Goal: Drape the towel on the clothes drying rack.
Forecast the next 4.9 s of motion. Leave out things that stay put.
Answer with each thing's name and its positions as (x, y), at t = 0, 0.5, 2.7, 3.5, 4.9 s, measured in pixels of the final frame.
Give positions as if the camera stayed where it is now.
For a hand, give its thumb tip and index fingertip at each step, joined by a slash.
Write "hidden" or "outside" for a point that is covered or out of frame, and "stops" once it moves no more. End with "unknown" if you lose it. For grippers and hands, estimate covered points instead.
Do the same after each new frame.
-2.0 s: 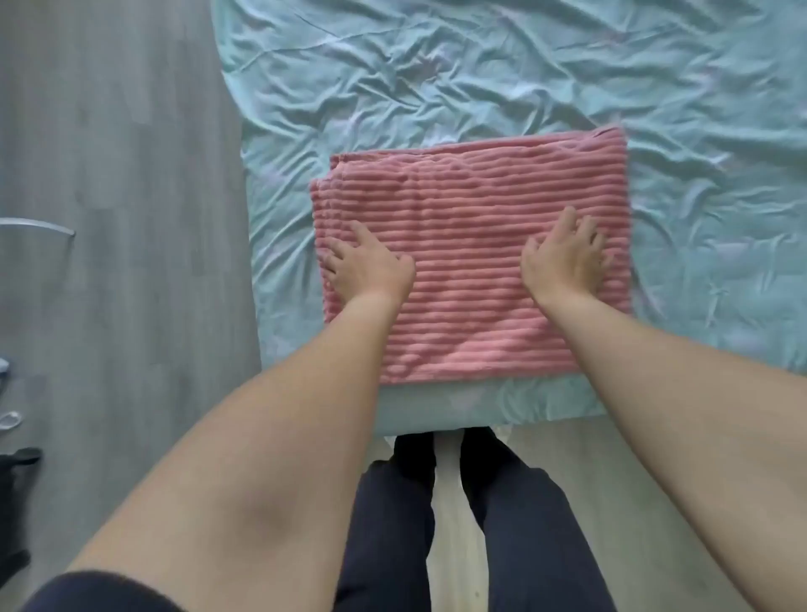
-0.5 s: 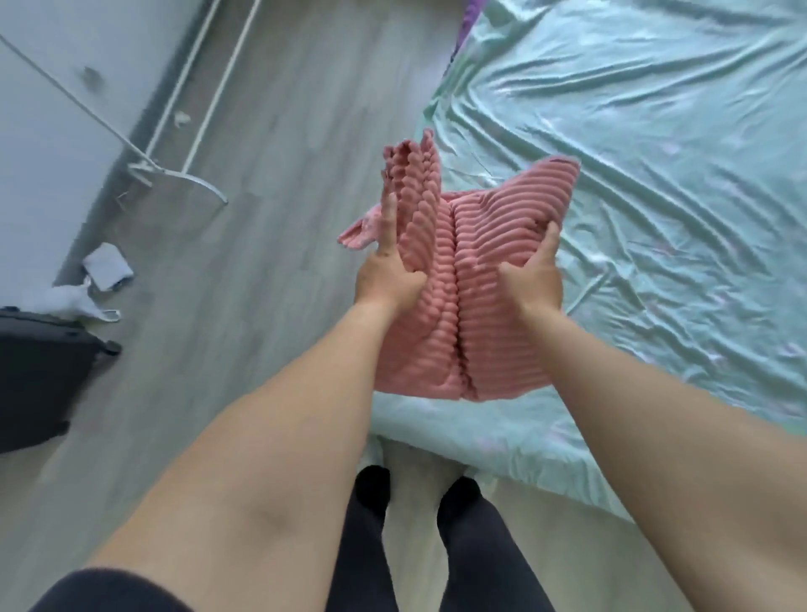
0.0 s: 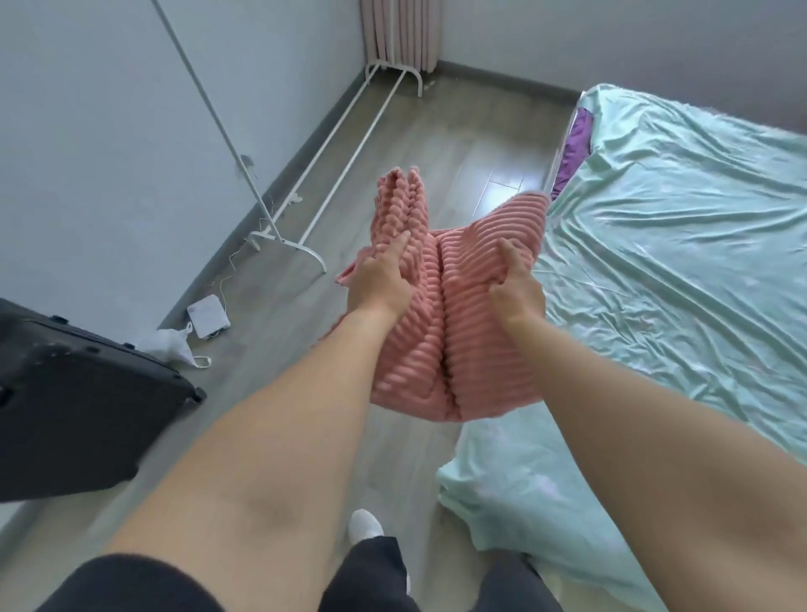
pink ribbed towel: (448, 309) (338, 220) outside outside outside
left hand: (398, 279)/(402, 232) (298, 187)/(300, 147) outside outside outside
right hand: (502, 285)/(502, 235) (388, 191)/(397, 157) outside outside outside

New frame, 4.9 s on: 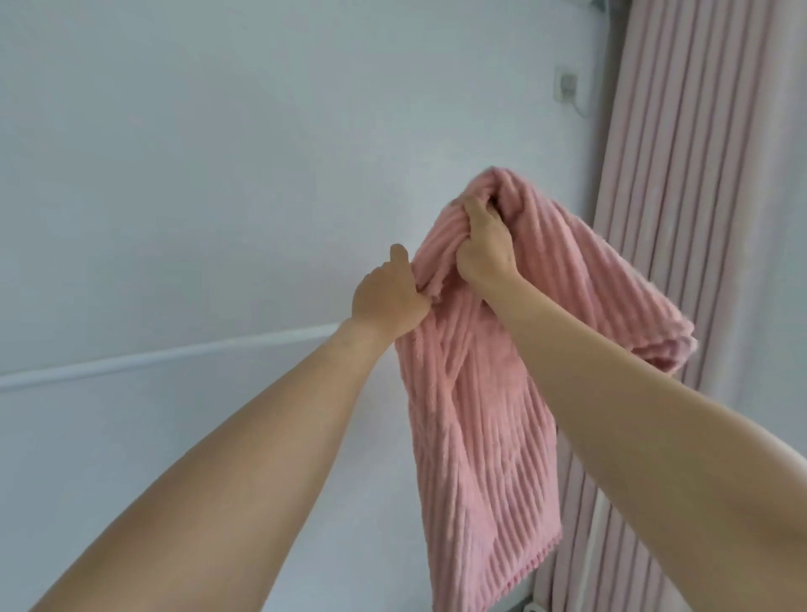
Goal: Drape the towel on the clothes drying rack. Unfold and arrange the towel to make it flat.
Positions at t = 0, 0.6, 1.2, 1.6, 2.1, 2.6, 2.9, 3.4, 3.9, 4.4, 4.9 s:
pink ribbed towel: (502, 366) (446, 419) (483, 435) (475, 401) (510, 411) (508, 402) (505, 402) (498, 439) (465, 418) (465, 437) (484, 424)
left hand: (428, 289)/(405, 264) (405, 301)/(386, 309) (426, 297)/(407, 306) (401, 269)/(400, 291) (434, 291)/(428, 314) (402, 362)/(397, 340) (419, 355)/(421, 354) (427, 398)/(431, 385) (395, 338)/(401, 346) (374, 355)/(378, 372) (456, 339)/(448, 289)
right hand: (471, 230)/(458, 198) (403, 291)/(410, 298) (506, 282)/(533, 293) (517, 270)/(521, 290) (556, 287)/(564, 294) (426, 354)/(454, 344) (460, 372)/(463, 357) (433, 309)/(438, 293) (438, 353)/(449, 361) (423, 343)/(426, 348) (534, 312)/(550, 305)

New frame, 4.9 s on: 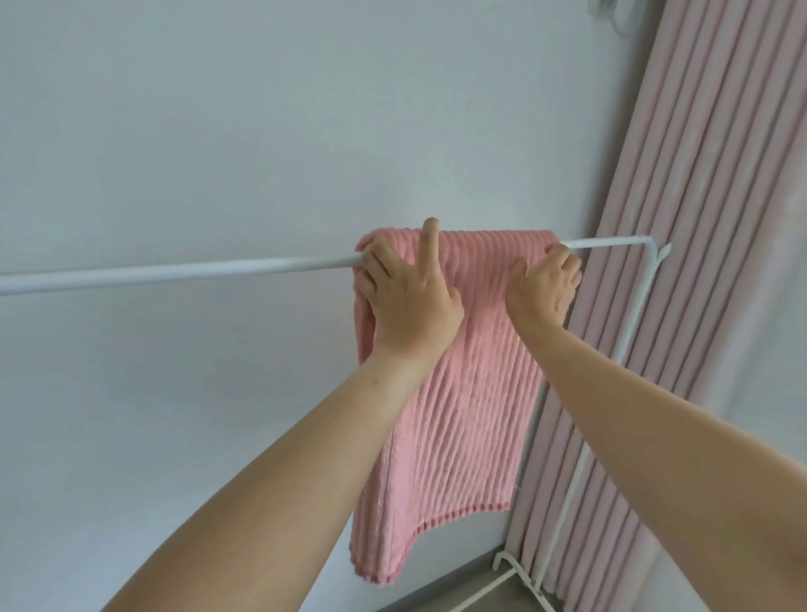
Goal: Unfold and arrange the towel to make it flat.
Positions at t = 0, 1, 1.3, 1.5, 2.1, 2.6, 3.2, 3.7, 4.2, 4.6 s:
pink ribbed towel: (454, 385) (479, 374) (490, 361) (494, 352) (477, 367) (467, 372) (448, 359) (435, 373) (406, 370) (408, 377)
left hand: (427, 286)/(421, 225) (491, 240)/(470, 254) (495, 237)/(476, 250) (470, 219)/(473, 192) (501, 225)/(514, 210) (454, 238)/(472, 242) (387, 247)/(399, 233) (344, 220)/(350, 231) (281, 247)/(317, 235) (234, 262)/(282, 242)
right hand: (527, 262)/(547, 255) (541, 235)/(559, 241) (546, 194)/(546, 198) (511, 220)/(506, 226) (535, 239)/(512, 240) (490, 225)/(485, 246) (436, 265)/(450, 252) (398, 225)/(393, 254) (459, 232)/(458, 255) (262, 286)/(316, 264)

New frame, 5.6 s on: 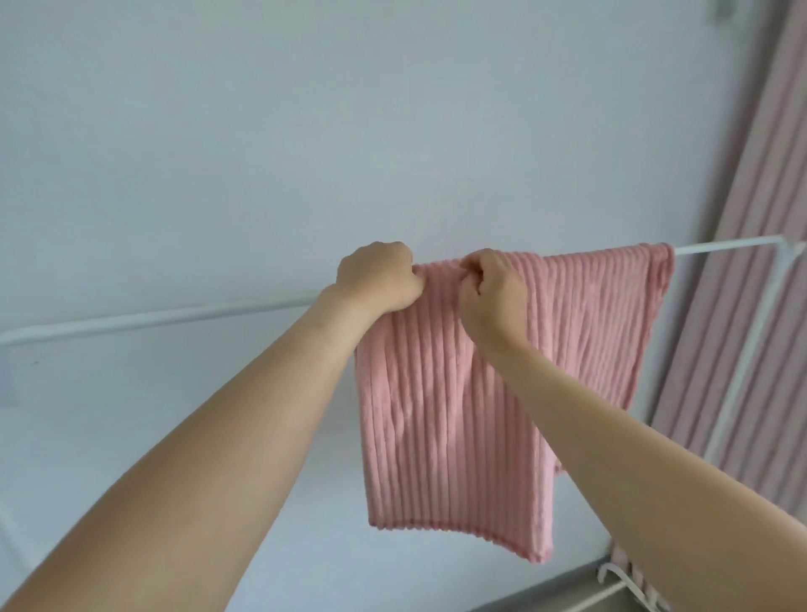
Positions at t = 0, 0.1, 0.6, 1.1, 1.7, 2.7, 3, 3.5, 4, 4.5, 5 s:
pink ribbed towel: (492, 391) (506, 382) (500, 391) (475, 387) (500, 385) (460, 403) (479, 380) (468, 399) (468, 375) stops
left hand: (417, 266)/(400, 280) (455, 254)/(443, 249) (488, 278)/(450, 275) (376, 308)/(382, 284) (325, 362)/(337, 355) (194, 352)/(197, 355) (266, 295)/(263, 271) (254, 293)/(274, 271) (539, 346)/(532, 340) (689, 347)/(668, 340) (654, 316)/(634, 294)
right hand: (481, 278)/(465, 271) (534, 272)/(519, 252) (568, 275)/(554, 274) (478, 304)/(478, 279) (343, 338)/(358, 328) (273, 357)/(269, 384) (344, 283)/(342, 263) (369, 280)/(370, 283) (639, 346)/(642, 327) (762, 368)/(741, 366) (650, 328)/(633, 312)

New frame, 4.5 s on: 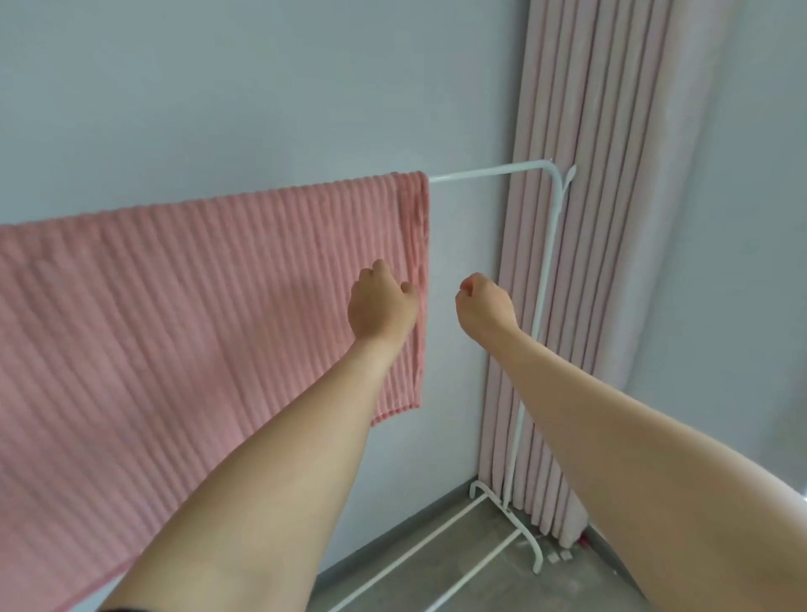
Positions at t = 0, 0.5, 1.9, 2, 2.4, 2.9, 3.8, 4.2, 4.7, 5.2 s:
pink ribbed towel: (227, 347) (231, 337) (306, 315) (329, 305) (395, 282) (412, 282) (375, 292) (411, 286) (388, 302) (402, 291)
left hand: (399, 283)/(387, 278) (417, 253)/(388, 231) (472, 220)/(479, 217) (489, 217)/(493, 215) (539, 210)/(539, 210) (543, 149)/(533, 152) (455, 150)/(442, 148) (427, 180)/(421, 162) (382, 176)/(380, 178) (353, 167)/(341, 169)
right hand: (475, 296)/(466, 295) (420, 266)/(409, 251) (454, 222)/(451, 223) (472, 216)/(472, 214) (530, 199)/(530, 197) (555, 147)/(542, 147) (499, 149)/(496, 172) (494, 156)/(491, 153) (434, 162)/(426, 168) (445, 156)/(441, 168)

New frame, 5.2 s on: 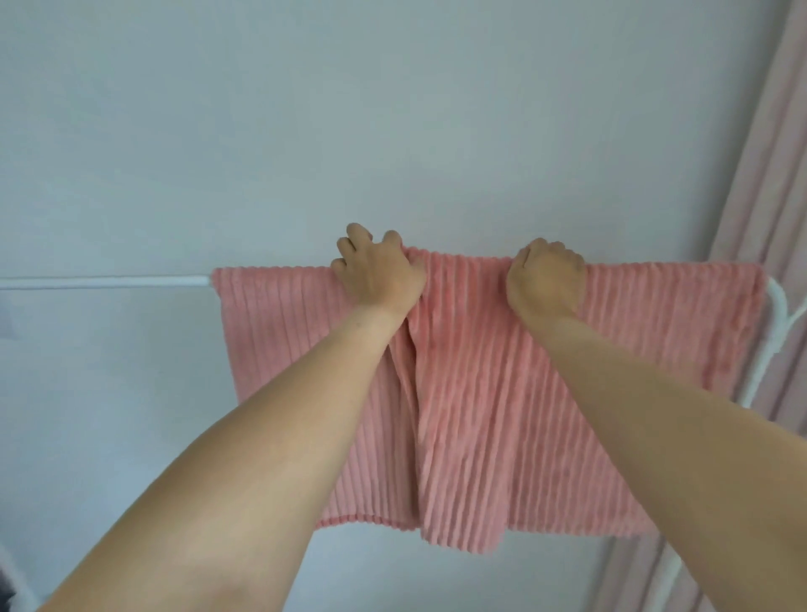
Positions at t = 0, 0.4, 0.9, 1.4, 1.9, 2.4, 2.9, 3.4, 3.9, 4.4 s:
pink ribbed towel: (473, 391) (444, 392) (389, 394) (349, 391) (318, 383) (255, 369) (245, 385) (213, 380) (192, 384) (132, 393)
left hand: (403, 256)/(396, 254) (345, 244)/(348, 264) (247, 273)/(238, 285) (261, 281)/(237, 291) (269, 277)/(269, 281) (255, 263)/(267, 255) (232, 256)/(242, 256) (179, 223)/(199, 222) (158, 293)/(150, 273) (156, 274)/(160, 279)
right hand: (536, 252)/(535, 264) (478, 247)/(483, 273) (333, 260)/(360, 265) (329, 248)/(335, 245) (372, 271)/(370, 269) (269, 246)/(258, 249) (275, 295)/(286, 297) (207, 337)/(250, 328) (248, 311)/(266, 291) (114, 308)/(149, 297)

